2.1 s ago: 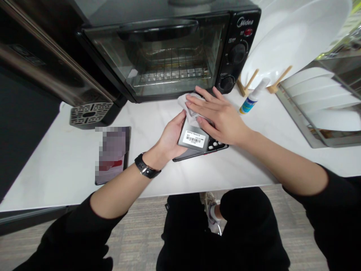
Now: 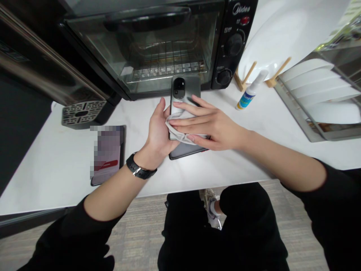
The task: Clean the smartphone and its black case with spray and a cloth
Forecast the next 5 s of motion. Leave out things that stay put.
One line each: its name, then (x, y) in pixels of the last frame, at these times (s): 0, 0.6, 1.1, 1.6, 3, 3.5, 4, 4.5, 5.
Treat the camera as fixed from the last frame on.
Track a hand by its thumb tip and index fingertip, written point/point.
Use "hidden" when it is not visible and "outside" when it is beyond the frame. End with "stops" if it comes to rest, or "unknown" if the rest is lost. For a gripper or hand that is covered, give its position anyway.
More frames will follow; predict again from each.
gray smartphone with barcode sticker: (186, 108) (193, 124) (183, 109) (191, 120) (189, 116) (192, 121) (189, 115) (184, 111) (192, 121)
white cleaning cloth: (182, 128) (191, 111) (189, 105) (184, 116) (194, 94) (185, 114) (195, 94) (181, 124) (197, 98)
left hand: (165, 100)/(183, 95) (180, 104)/(200, 101) (166, 99)/(187, 95) (173, 101)/(194, 99) (169, 94)/(193, 93) (171, 97)/(198, 95) (166, 91)/(190, 90) (161, 93)/(188, 94) (174, 95)/(194, 94)
right hand: (190, 136)/(170, 130) (192, 119)/(176, 106) (196, 111)/(181, 105) (189, 131)/(172, 123) (198, 106)/(185, 92) (187, 137)/(171, 119) (194, 111)/(182, 93) (186, 142)/(167, 128) (189, 119)/(182, 92)

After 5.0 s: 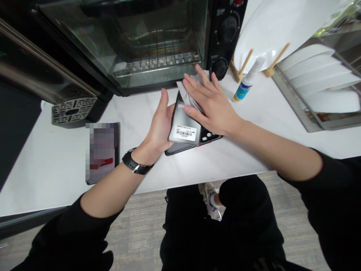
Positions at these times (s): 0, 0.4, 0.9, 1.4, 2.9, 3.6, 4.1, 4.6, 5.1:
gray smartphone with barcode sticker: (187, 115) (186, 114) (185, 113) hidden (190, 119) (190, 122) (173, 106) (186, 119) (170, 104)
white cleaning cloth: (191, 91) (179, 113) (193, 85) (178, 123) (199, 89) (190, 93) (176, 122) (188, 96) (182, 107)
right hand: (183, 114)/(175, 85) (179, 136)/(160, 112) (186, 108)/(177, 88) (180, 138)/(161, 116) (190, 110)/(175, 90) (191, 96)/(181, 89) (183, 135)/(159, 128) (184, 115)/(171, 94) (183, 122)/(163, 114)

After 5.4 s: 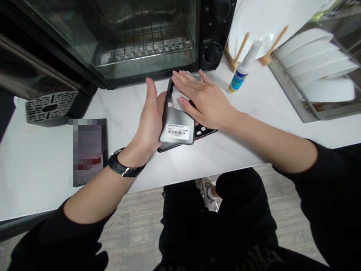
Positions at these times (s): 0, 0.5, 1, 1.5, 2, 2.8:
gray smartphone with barcode sticker: (179, 113) (168, 105) (183, 116) (171, 107) (179, 111) (175, 112)
white cleaning cloth: (180, 90) (167, 114) (184, 88) (169, 111) (185, 79) (175, 74)
left hand: (149, 75)/(186, 80) (136, 78)/(166, 77) (159, 77)/(189, 83) (138, 74)/(172, 81) (154, 73)/(179, 80) (158, 81)/(175, 86)
right hand: (176, 101)/(166, 83) (171, 129)/(147, 115) (179, 101)/(169, 82) (173, 128)/(150, 115) (178, 100)/(160, 71) (175, 110)/(159, 100)

